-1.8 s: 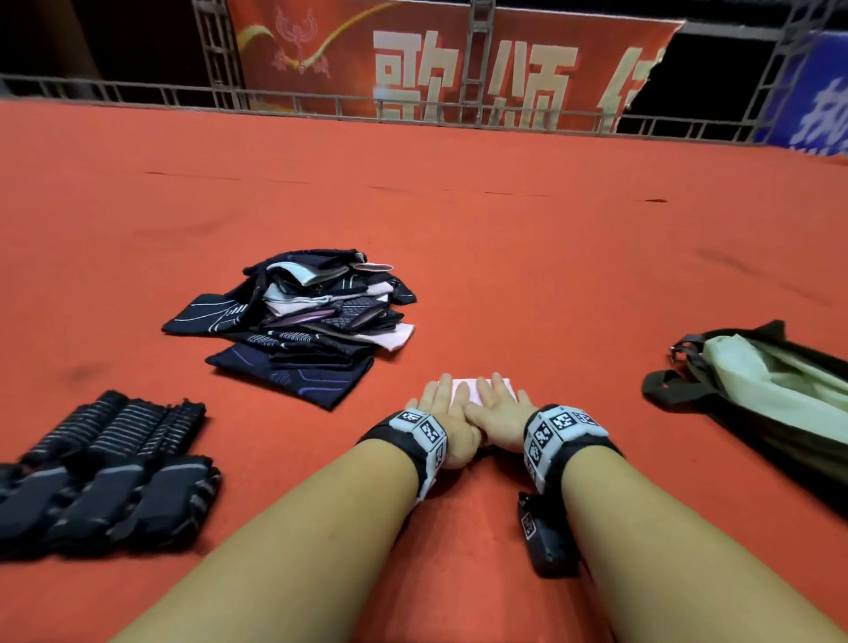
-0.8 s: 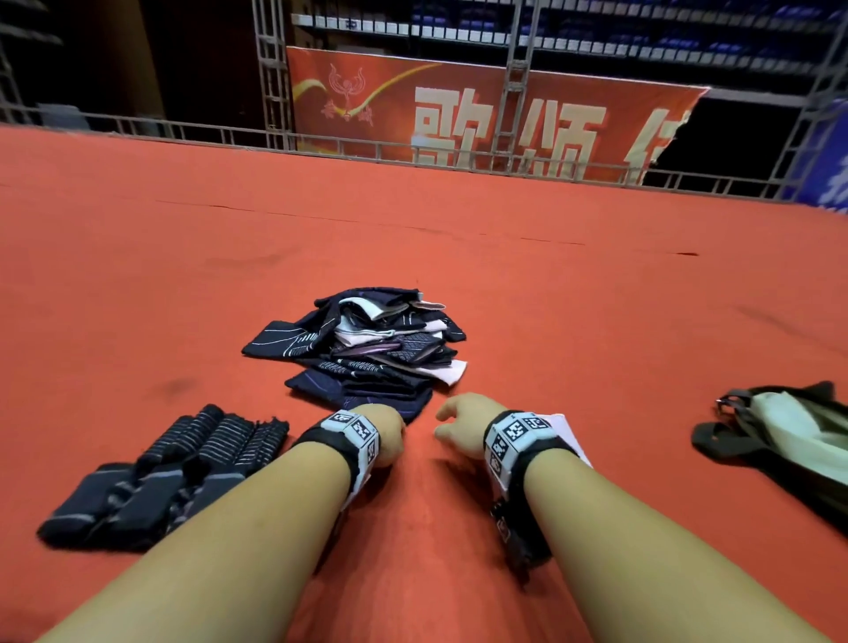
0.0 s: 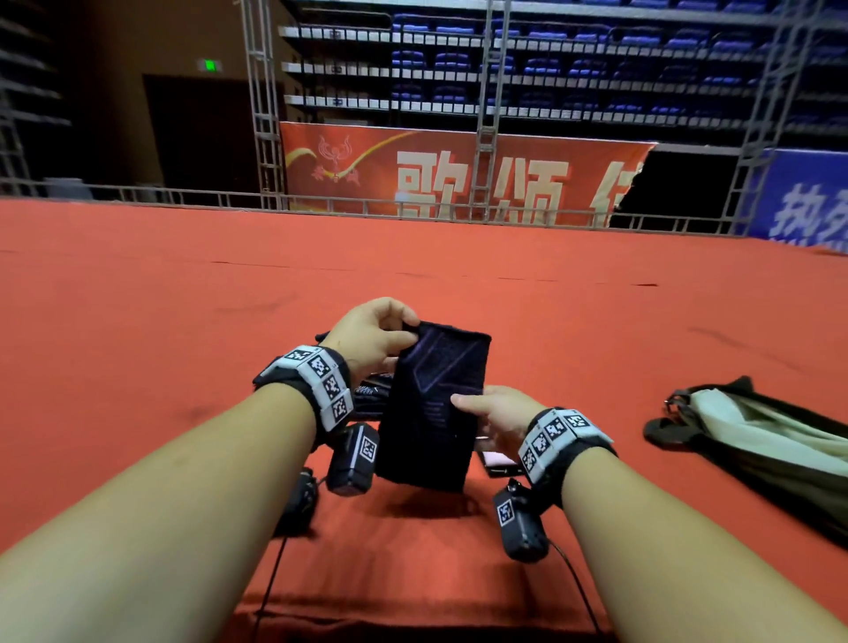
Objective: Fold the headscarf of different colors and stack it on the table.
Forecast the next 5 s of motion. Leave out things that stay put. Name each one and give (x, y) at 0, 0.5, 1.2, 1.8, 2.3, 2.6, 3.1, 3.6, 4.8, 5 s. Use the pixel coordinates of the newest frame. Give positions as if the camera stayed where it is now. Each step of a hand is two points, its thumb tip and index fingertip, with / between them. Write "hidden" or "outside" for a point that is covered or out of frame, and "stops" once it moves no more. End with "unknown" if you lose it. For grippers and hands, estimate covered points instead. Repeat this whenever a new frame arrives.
navy headscarf with purple lines: (432, 404) (458, 438) (450, 511) (451, 474) (439, 481) (455, 478) (448, 479) (434, 476) (455, 469) (493, 436)
left hand: (414, 338)/(415, 321) (418, 425)/(423, 406) (390, 522)/(418, 506) (411, 494)/(400, 505) (401, 500)/(393, 521) (447, 488)/(431, 458) (451, 502)/(427, 461) (446, 503)/(429, 458) (429, 459)/(418, 460) (462, 429)/(448, 421)
right hand: (452, 402)/(445, 400) (473, 425)/(466, 420) (509, 533)/(480, 513) (488, 494)/(498, 511) (465, 504)/(480, 503) (459, 492)/(486, 500) (471, 491)/(473, 463) (415, 540)/(443, 463) (471, 469)/(473, 463) (518, 430)/(515, 427)

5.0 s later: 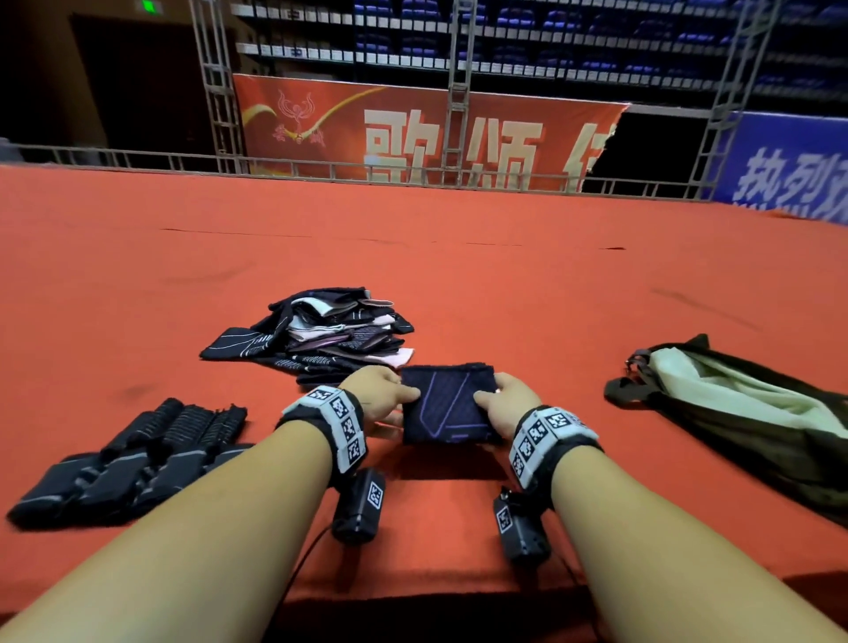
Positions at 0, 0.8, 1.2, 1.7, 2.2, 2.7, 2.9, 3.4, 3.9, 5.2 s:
navy headscarf with purple lines: (448, 403) (471, 397) (466, 392) (471, 396) stops
navy headscarf with purple lines: (325, 375) (325, 375) (325, 375) (325, 375) (342, 371) (342, 348) (357, 356) (386, 387) (281, 340) (361, 358)
pink patterned headscarf: (394, 358) (394, 358) (394, 358) (394, 358) (394, 358) (408, 345) (409, 399) (351, 459) (366, 437) hidden
black headscarf with white lines: hidden hidden hidden hidden hidden hidden hidden (342, 504) (276, 471) (438, 349)
left hand: (417, 396)/(401, 389) (470, 412)/(454, 385) (469, 417)/(456, 388) (342, 400)/(326, 392) (314, 377)/(320, 372) (328, 312)/(336, 313) (334, 277)/(335, 283) (355, 362)/(360, 344) (278, 304)/(281, 290) (343, 307)/(355, 292)
right hand: (476, 395)/(474, 393) (475, 400)/(479, 382) (469, 408)/(478, 386) (410, 368)/(406, 361) (386, 393)/(384, 388) (402, 395)/(398, 372) (381, 384)/(393, 362) (418, 369)/(418, 368) (293, 521)/(329, 463) (373, 376)/(369, 370)

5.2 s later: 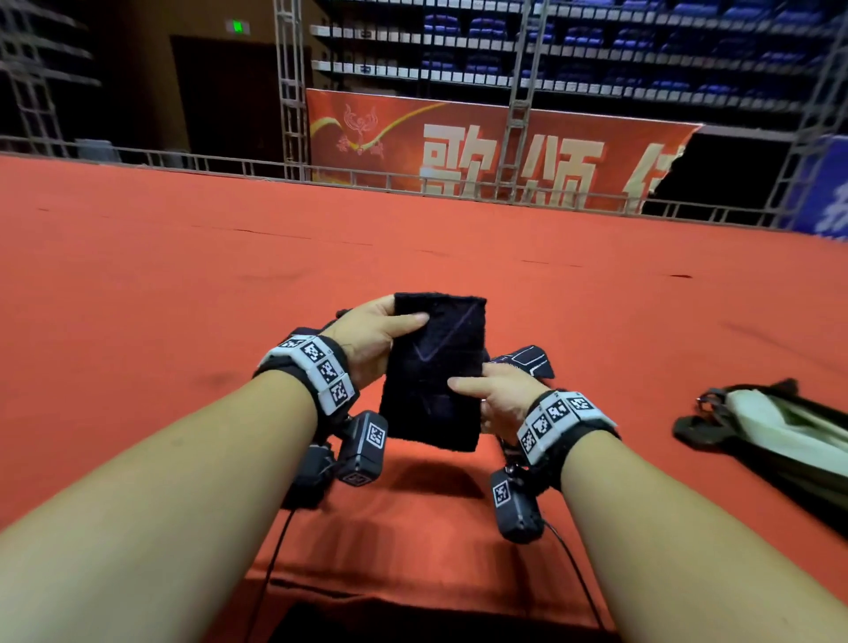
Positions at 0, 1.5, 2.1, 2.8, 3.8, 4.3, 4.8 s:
navy headscarf with purple lines: (436, 370) (452, 448) (454, 470) (456, 450) (444, 436) (436, 439) (442, 449)
left hand: (426, 320)/(437, 306) (414, 458)/(413, 468) (406, 479)/(414, 474) (427, 447)/(402, 456) (441, 469)/(432, 441) unknown
right hand: (445, 389)/(440, 381) (511, 495)/(479, 464) (488, 490)/(489, 496) (476, 464)/(495, 475) (428, 431)/(455, 444) (426, 429)/(453, 436) (450, 490)/(447, 464)

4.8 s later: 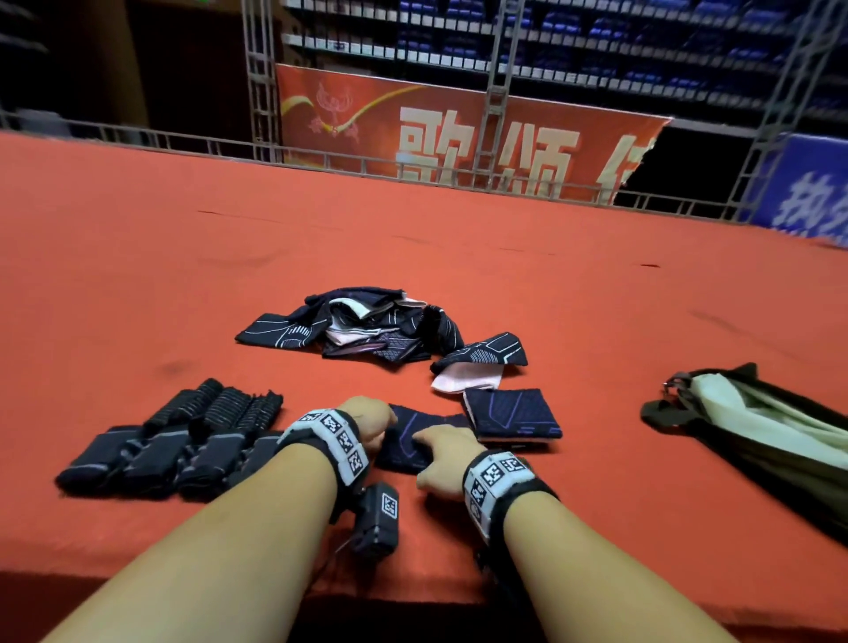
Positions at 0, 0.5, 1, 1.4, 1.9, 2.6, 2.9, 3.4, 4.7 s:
navy headscarf with purple lines: (413, 437) (453, 402) (520, 384) (521, 402) (526, 406) (522, 408) (510, 407) stops
pink patterned headscarf: (466, 379) (466, 379) (466, 379) (466, 379) (466, 379) (466, 379) (483, 373) (471, 378) (447, 399)
left hand: (398, 424)/(393, 439) (419, 387)/(413, 392) (490, 396)/(480, 381) (476, 398)/(464, 403) (515, 420)/(504, 393) (513, 424)/(505, 395) (493, 386)/(489, 391) (444, 401)/(457, 391) (410, 357)/(397, 368)
right hand: (422, 479)/(419, 452) (475, 387)/(464, 373) (537, 382)/(545, 389) (538, 415)/(544, 417) (525, 414)/(532, 388) (517, 419)/(533, 396) (518, 417)/(534, 398) (520, 415)/(536, 397) (452, 380)/(450, 370)

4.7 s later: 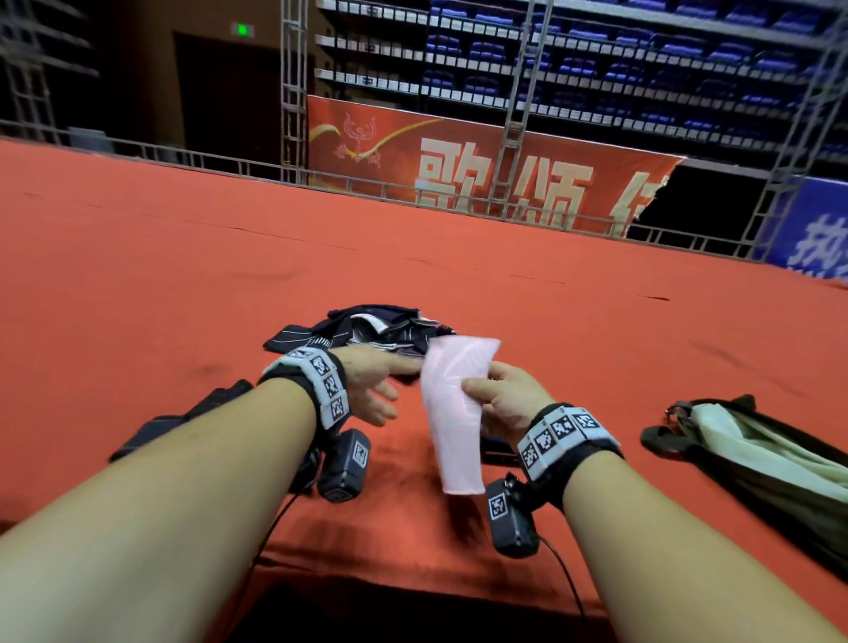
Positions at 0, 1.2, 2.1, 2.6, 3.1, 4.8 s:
pink patterned headscarf: (456, 411) (426, 461) (428, 431) (426, 427) (429, 427) (423, 433)
left hand: (426, 368)/(413, 378) (382, 467)/(404, 452) (388, 454)/(394, 455) (405, 436)/(388, 446) (399, 422)/(397, 409) (409, 412)/(411, 410)
right hand: (462, 391)/(460, 383) (473, 468)/(437, 457) (435, 456)/(442, 469) (440, 444)/(455, 452) (454, 442)/(457, 441) (440, 450)/(453, 416)

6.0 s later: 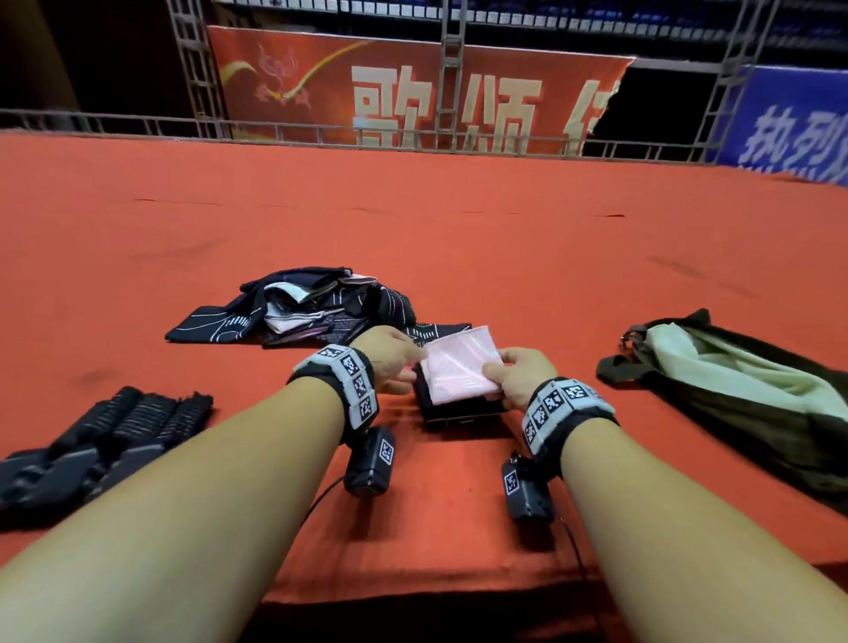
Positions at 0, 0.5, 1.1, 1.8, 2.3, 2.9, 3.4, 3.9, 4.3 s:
navy headscarf with purple lines: (457, 407) (457, 407) (457, 407) (452, 386) (455, 380) hidden hidden hidden hidden
pink patterned headscarf: (460, 365) (456, 371) (455, 370) (449, 360) (454, 353) (459, 386) (457, 393) (461, 392) (453, 393)
folded pink and black headscarf stack: (462, 420) (462, 420) (462, 420) (454, 409) (455, 413) (461, 444) stops
left hand: (426, 357)/(417, 352) (428, 382)/(416, 391) (430, 378)/(419, 388) (416, 376)/(416, 381) (436, 351)/(430, 378) (455, 402)/(422, 365) (451, 397)/(444, 368) (459, 389)/(454, 364) (415, 356)/(399, 339)
right hand: (487, 369)/(482, 366) (487, 370)/(495, 391) (491, 368)/(496, 397) (466, 365)/(476, 378) (488, 353)/(494, 354) (477, 374)/(479, 359) (465, 388)/(471, 365) (472, 387)/(477, 364) (473, 390)/(478, 364)

